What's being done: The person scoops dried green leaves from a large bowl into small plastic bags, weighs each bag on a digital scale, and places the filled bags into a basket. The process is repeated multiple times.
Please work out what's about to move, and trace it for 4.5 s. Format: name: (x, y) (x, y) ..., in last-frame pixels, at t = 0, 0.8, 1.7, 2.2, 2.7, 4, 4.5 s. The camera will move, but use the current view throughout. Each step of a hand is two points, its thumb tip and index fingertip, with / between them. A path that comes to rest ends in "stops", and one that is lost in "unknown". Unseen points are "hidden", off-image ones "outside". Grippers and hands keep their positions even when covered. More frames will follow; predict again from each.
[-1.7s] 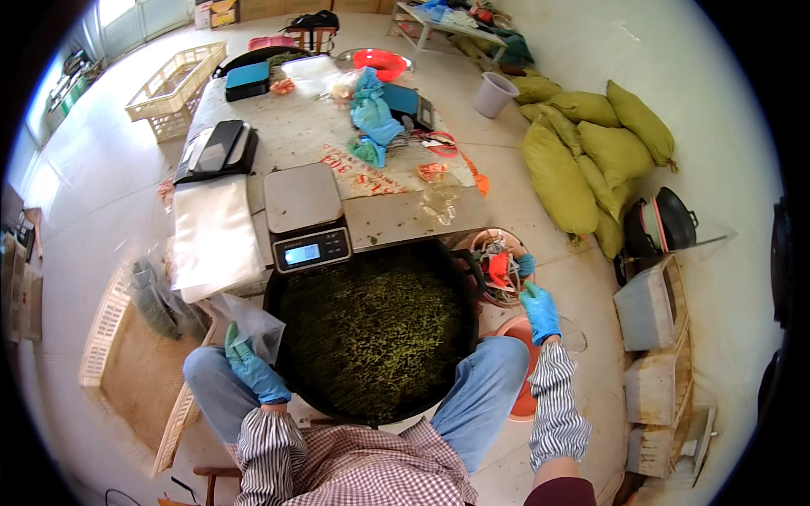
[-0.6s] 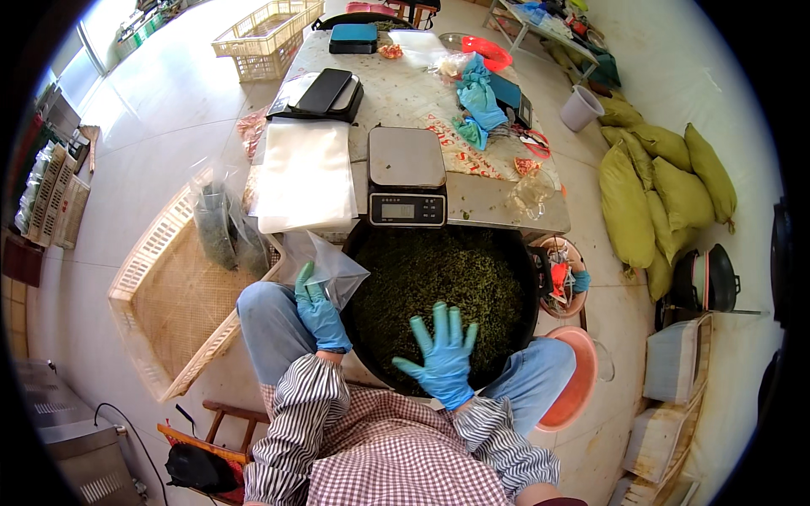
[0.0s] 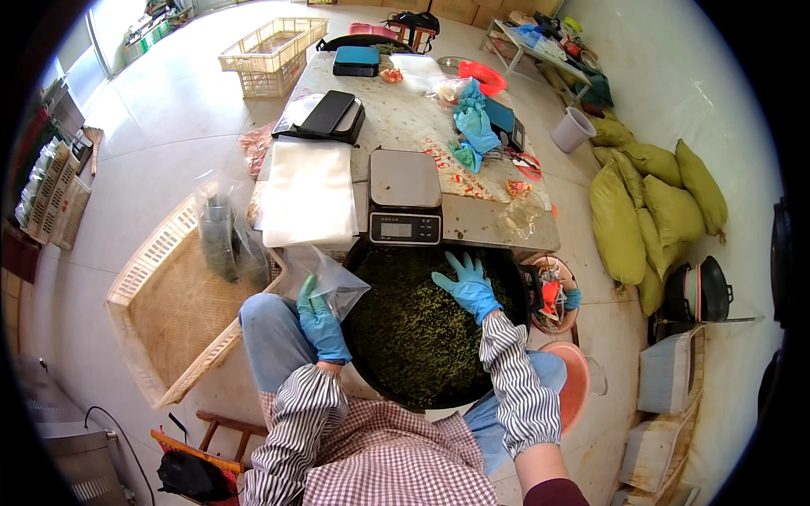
clear plastic bag: (329, 281) (393, 278) (414, 292) (386, 286) (383, 294) (370, 297) (427, 299)
left hand: (317, 293)/(314, 278) (369, 279)/(384, 252) (394, 287)/(418, 246) (372, 287)/(384, 253) (370, 293)/(381, 260) (360, 289)/(363, 264) (427, 292)/(433, 281)
right hand: (431, 282)/(448, 257) (368, 342)/(369, 323) (411, 351)/(437, 316) (434, 349)/(448, 329) (497, 316)/(489, 313) (410, 325)/(449, 296) (468, 315)/(466, 303)

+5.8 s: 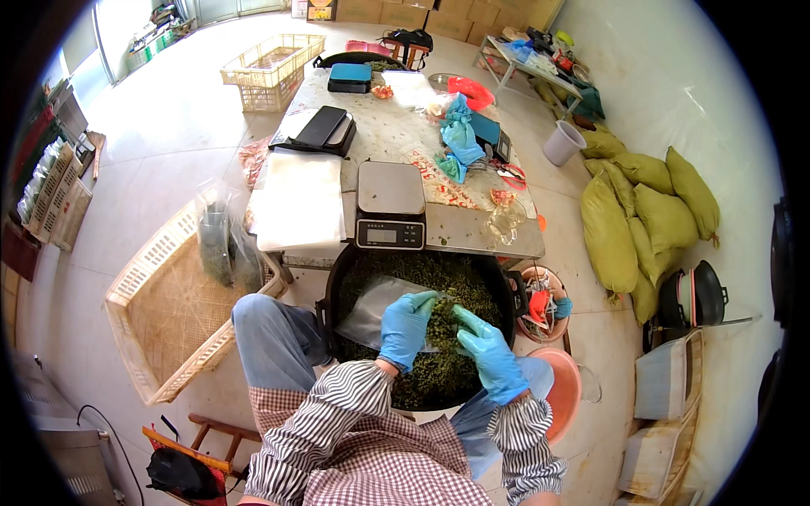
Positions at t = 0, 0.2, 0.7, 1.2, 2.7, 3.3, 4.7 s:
clear plastic bag: (371, 312) (367, 310) (436, 308) (382, 346) (368, 311) (353, 308) (354, 309)
left hand: (432, 302)/(434, 292) (435, 294)/(439, 286) (426, 281)/(426, 269) (468, 332)/(471, 325) (346, 303)/(361, 272) (329, 311)/(344, 275) (331, 309)/(342, 273)
right hand: (460, 329)/(455, 312) (471, 318)/(473, 302) (458, 287)/(460, 286) (422, 325)/(416, 317) (394, 386)/(378, 380) (424, 321)/(421, 293) (486, 319)/(501, 308)

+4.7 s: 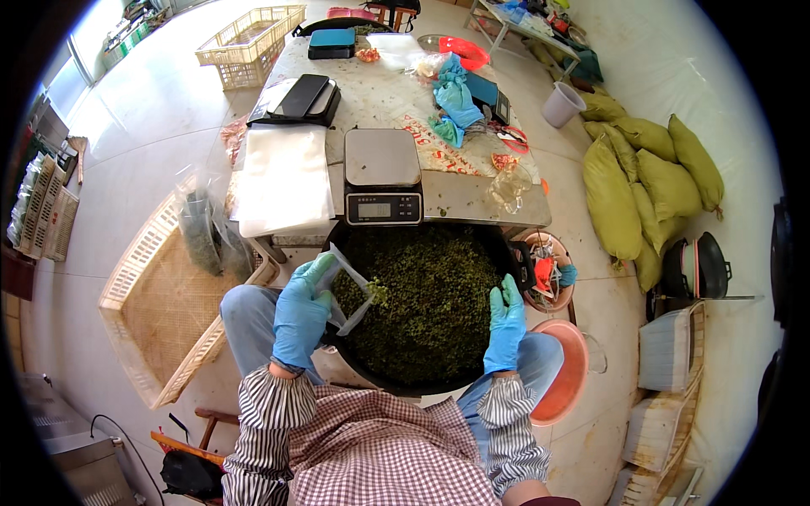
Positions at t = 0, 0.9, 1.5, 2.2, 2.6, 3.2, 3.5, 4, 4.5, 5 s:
clear plastic bag: (347, 295) (372, 293) (372, 287) (354, 282) (345, 278) (374, 293) (350, 284) (377, 284) stops
left hand: (322, 297)/(331, 256) (351, 292)/(362, 248) (350, 288)/(356, 241) (401, 300)/(396, 248) (400, 299)/(381, 243) (373, 286)/(369, 239) (329, 280)/(331, 240) (353, 284)/(359, 243) (369, 289)/(368, 240) (367, 293)/(367, 247)
right hand: (491, 294)/(506, 281) (383, 321)/(387, 292) (415, 298)/(417, 280) (435, 253)/(428, 241) (397, 287)/(391, 266) (397, 290)/(386, 278) (434, 285)/(445, 246) (416, 255)/(420, 243) (405, 264)/(394, 244) (388, 302)/(380, 281)

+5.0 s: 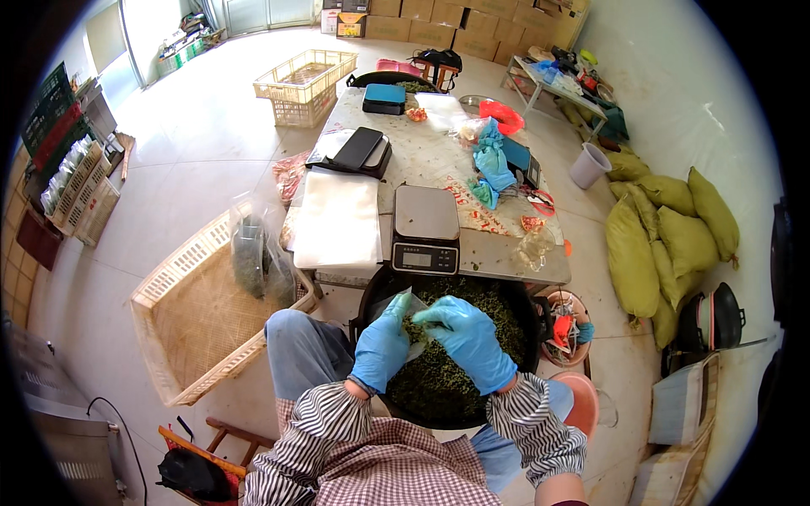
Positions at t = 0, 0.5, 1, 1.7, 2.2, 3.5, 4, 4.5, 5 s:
clear plastic bag: (413, 326) (417, 322) (426, 315) (423, 319) (437, 320) (431, 204) stops
clear plastic scoop cup: (532, 249) (532, 249) (527, 257) (463, 297) (510, 254) (527, 250) stops
left hand: (403, 330)/(407, 290) (400, 328)/(407, 286) (409, 319)/(414, 278) (417, 326)/(417, 283) (419, 303)/(429, 275) (399, 247)/(413, 227) (353, 334)/(358, 320) stops
right hand: (423, 338)/(418, 320) (539, 266)/(550, 267) (535, 260)/(529, 266) (484, 311)/(495, 304) (532, 262)/(523, 268) (420, 358)/(418, 340) (484, 353)/(493, 332) (481, 351)/(487, 328) (488, 347)/(495, 330)

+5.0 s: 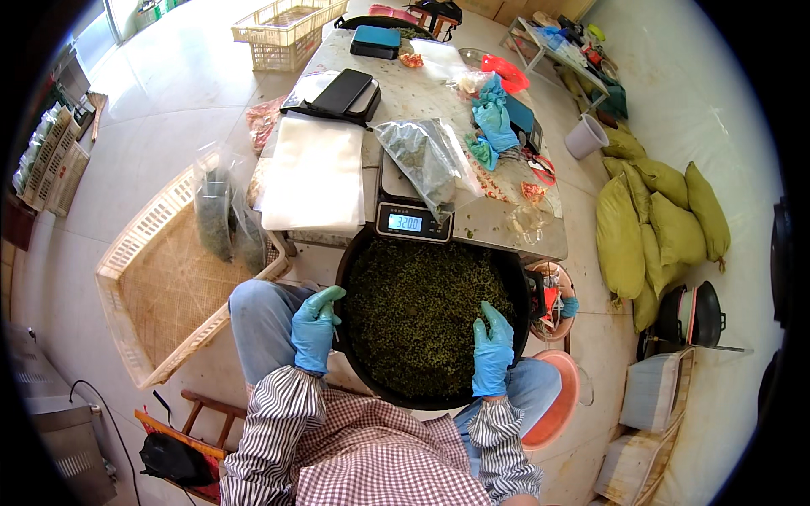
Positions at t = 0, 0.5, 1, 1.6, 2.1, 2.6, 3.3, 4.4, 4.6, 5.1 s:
left hand: (329, 301)/(337, 289) (329, 301)/(337, 289) (330, 302)/(336, 289) (330, 302)/(337, 289) (338, 306)/(343, 291) (377, 348)/(392, 343) (396, 349)/(412, 347) (395, 377)/(407, 375) (398, 377)/(410, 375) (404, 362)/(419, 359)
right hand: (478, 324)/(487, 306) (481, 300)/(482, 287) (462, 315)/(473, 311) (502, 314)/(500, 312) (497, 323)/(485, 313) (431, 332)/(438, 323) (467, 325)/(466, 324) (492, 337)/(493, 327) (475, 339)/(480, 331) (426, 366)/(425, 356)

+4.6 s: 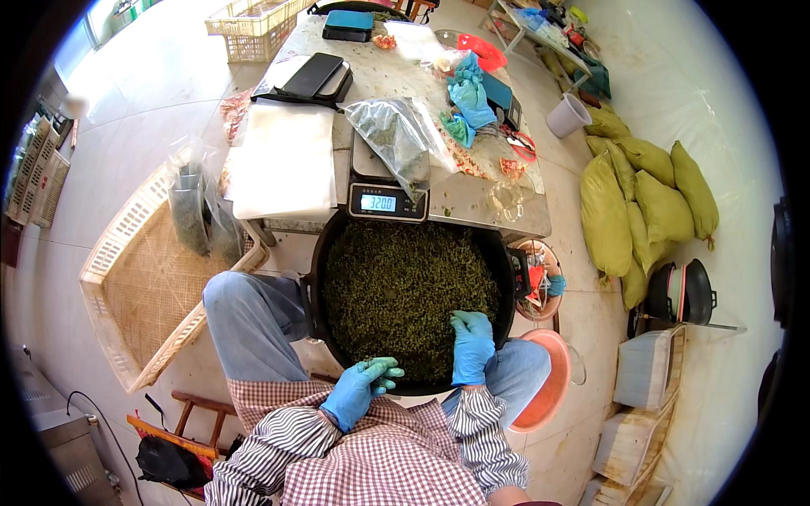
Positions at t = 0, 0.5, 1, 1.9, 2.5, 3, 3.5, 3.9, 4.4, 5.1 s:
left hand: (382, 363)/(394, 360) (386, 348)/(402, 343) (372, 367)/(386, 365) (370, 365)/(382, 363) (306, 292)/(318, 288) (297, 297)/(308, 291) (300, 297)/(313, 293) (303, 297)/(316, 293) (310, 298)/(323, 294) (387, 328)/(403, 330)
right hand: (459, 321)/(463, 312) (409, 350)/(407, 340) (396, 297)/(389, 285) (436, 351)/(419, 339) (477, 288)/(481, 283) (445, 270)/(447, 257) (435, 270)/(437, 255) (427, 237)/(434, 231) (431, 280)/(435, 264) (444, 316)/(446, 314)

